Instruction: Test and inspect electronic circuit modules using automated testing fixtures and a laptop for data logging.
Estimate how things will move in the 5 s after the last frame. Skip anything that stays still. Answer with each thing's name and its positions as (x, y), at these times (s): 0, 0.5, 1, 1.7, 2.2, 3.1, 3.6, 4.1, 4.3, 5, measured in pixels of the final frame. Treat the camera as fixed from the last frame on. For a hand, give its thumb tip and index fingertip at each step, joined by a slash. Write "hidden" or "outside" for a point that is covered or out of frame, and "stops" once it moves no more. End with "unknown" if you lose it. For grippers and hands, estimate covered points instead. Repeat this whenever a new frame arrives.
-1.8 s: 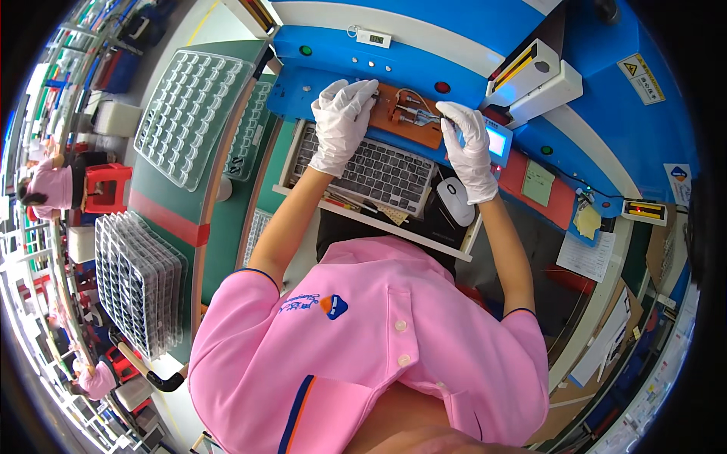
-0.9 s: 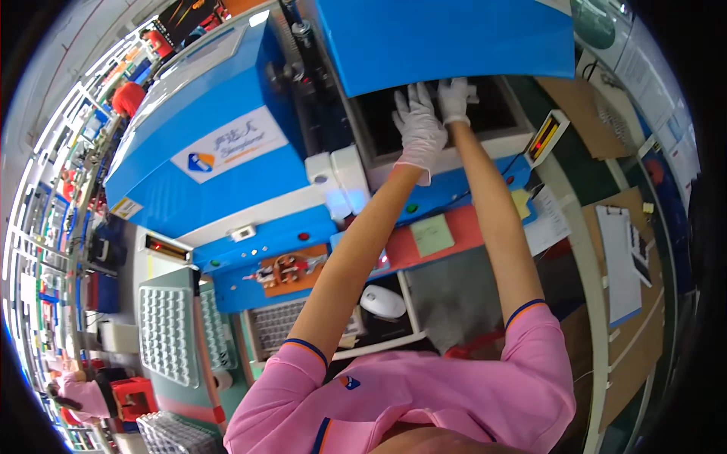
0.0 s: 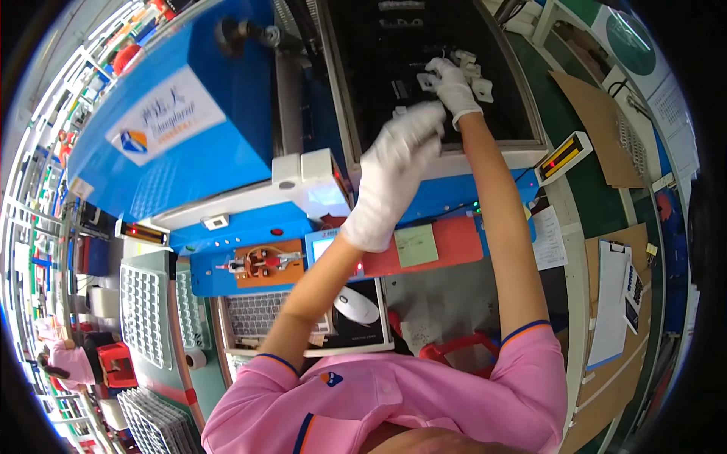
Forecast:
small black module: (239, 266) (239, 266) (239, 266) (239, 266) (239, 266) (239, 266) (239, 266) (239, 266) (232, 267) (273, 259)
small black module: hidden hidden hidden hidden hidden hidden hidden hidden (207, 293) (237, 262)
left hand: (432, 149)/(432, 121) (383, 234)/(385, 218) (384, 245)/(397, 228) (116, 310)/(112, 304) (118, 312)/(117, 304) (141, 413)/(143, 417) (125, 424)/(122, 421) (180, 347)/(189, 335) (208, 297)/(209, 283) (237, 267)/(229, 262)
right hand: (428, 76)/(428, 70) (468, 61)/(467, 34) (503, 211)/(529, 194) (301, 350)/(281, 331) (278, 367)/(248, 346) (289, 380)/(259, 350) (255, 294)/(238, 283) (239, 269)/(229, 263) (236, 267)/(223, 262) (273, 263)/(256, 256)

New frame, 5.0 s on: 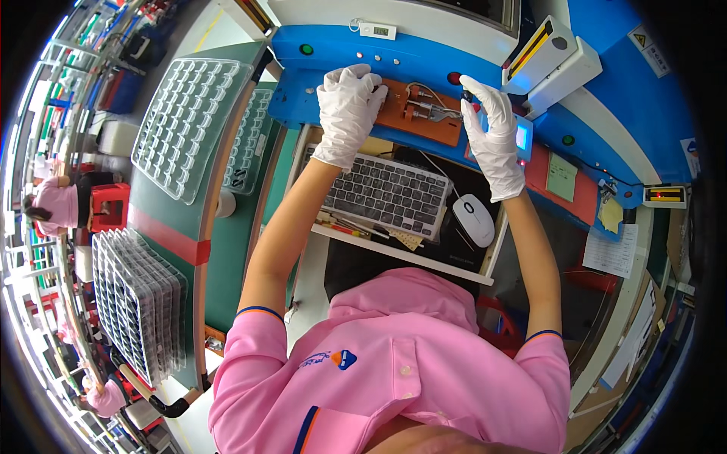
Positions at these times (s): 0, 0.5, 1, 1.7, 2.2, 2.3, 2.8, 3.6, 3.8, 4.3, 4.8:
small black module: (468, 96) (432, 36) hidden hidden outside stops
small black module: (376, 87) (378, 90) (379, 92) (379, 92) (379, 92) (379, 92) (379, 92) (379, 92) (402, 93) (477, 102) (470, 102)
small black module: hidden hidden hidden hidden hidden hidden (364, 132) (368, 105) (369, 98) (371, 84) (368, 90)
left hand: (382, 90)/(378, 79) (384, 54)/(384, 39) outside outside (361, 44)/(360, 39) (355, 49)/(354, 44) (365, 140)/(366, 127) (356, 105)/(355, 91) (354, 90)/(350, 76) (376, 82)/(372, 71) (381, 88)/(372, 77)
right hand: (464, 101)/(461, 79) (424, 41)/(422, 21) outside outside (465, 83)/(471, 71) (458, 87)/(465, 77) (444, 164)/(439, 135) (387, 83)/(378, 70) (373, 89)/(362, 76) (467, 107)/(473, 85) (462, 107)/(463, 84)

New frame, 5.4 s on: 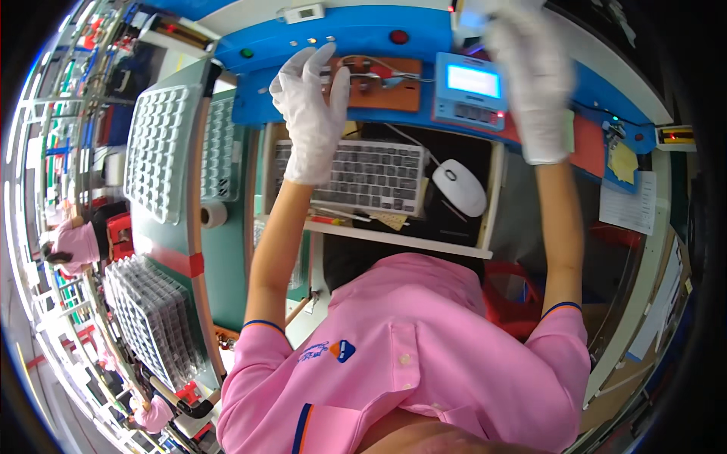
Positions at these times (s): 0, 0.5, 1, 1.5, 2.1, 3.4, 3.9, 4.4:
small black module: (552, 9) hidden hidden hidden (589, 0) hidden hidden hidden

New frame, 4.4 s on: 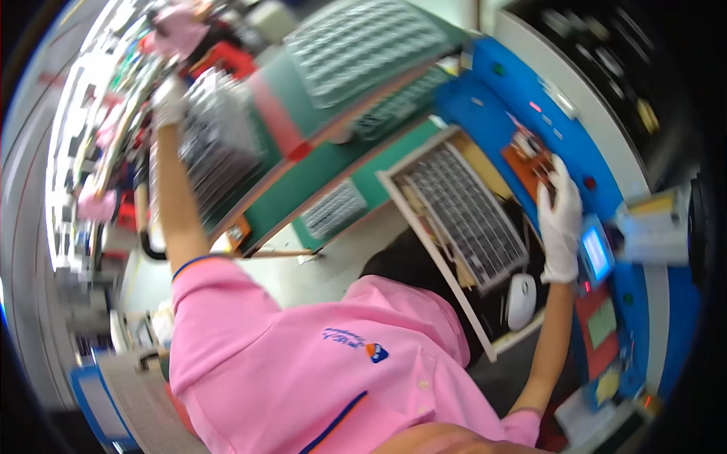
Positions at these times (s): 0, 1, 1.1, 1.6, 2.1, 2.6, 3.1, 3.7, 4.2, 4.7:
small black module: (527, 142) (524, 118) (545, 134) (551, 195) (563, 173) hidden hidden hidden (570, 46) hidden
left hand: (172, 101)/(168, 98) (462, 121)/(478, 116) (503, 123)/(512, 118) (511, 128)/(506, 121) (509, 124)/(511, 116) (568, 29)/(582, 26) (580, 27)/(588, 25) (517, 71)/(523, 64) (494, 88)/(498, 84) (439, 110)/(444, 100)
right hand: (542, 183)/(552, 155) (522, 122)/(523, 103) (537, 136)/(541, 113) (548, 200)/(556, 179) (554, 175)/(564, 155) (580, 46)/(584, 41) (581, 33)/(584, 30) (605, 44)/(614, 25) (554, 161)/(563, 157) (545, 182)/(550, 162)

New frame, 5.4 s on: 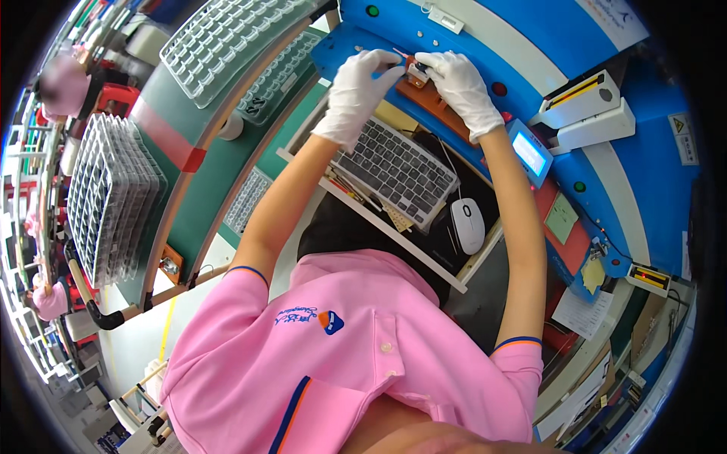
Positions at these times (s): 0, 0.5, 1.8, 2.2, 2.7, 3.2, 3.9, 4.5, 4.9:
small black module: (401, 64) (418, 64) (422, 69) stops
small black module: (419, 67) (466, 57) (491, 117) (671, 156) hidden hidden hidden (633, 147) hidden
left hand: (402, 70)/(399, 59) (424, 68)/(419, 56) (583, 76)/(583, 57) (645, 111)/(648, 99) (664, 184)/(673, 173) (633, 147)/(634, 143) (600, 216)/(606, 213) (535, 187)/(545, 183) (541, 191)/(552, 181)
right hand: (424, 65)/(417, 55) (457, 67)/(462, 55) (490, 120)/(500, 109) (663, 158)/(671, 156) (646, 151)/(648, 150) (640, 149)/(643, 149) (639, 143)/(639, 130) (604, 252)/(619, 260) (610, 257)/(618, 261)

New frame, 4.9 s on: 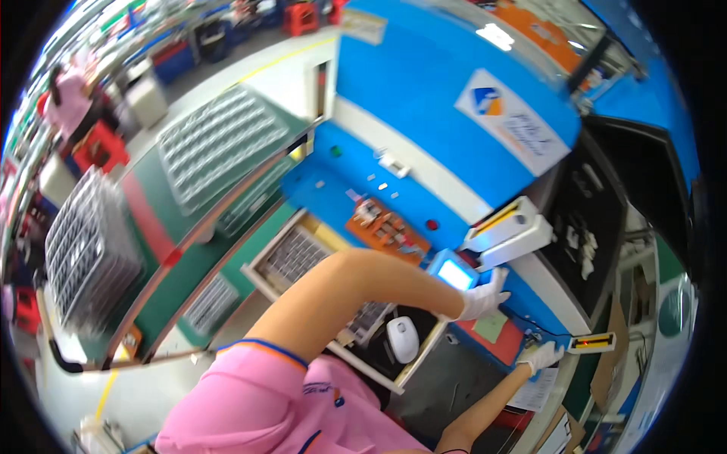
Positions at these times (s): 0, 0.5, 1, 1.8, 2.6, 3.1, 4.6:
small black module: (368, 209) (368, 209) (368, 209) (368, 209) (368, 209) (380, 214) (444, 242)
left hand: (480, 300)/(490, 290) (263, 135)/(264, 135) (231, 82)/(218, 79) (79, 154)/(73, 160) (72, 195)/(59, 193) (54, 193)/(49, 184) (383, 204)/(383, 199)
right hand: (553, 337)/(563, 337) (343, 340)/(348, 310) (314, 341)/(316, 297) (399, 266)/(413, 235) (440, 249)/(443, 233) (376, 219)/(376, 206) (441, 240)/(445, 230)

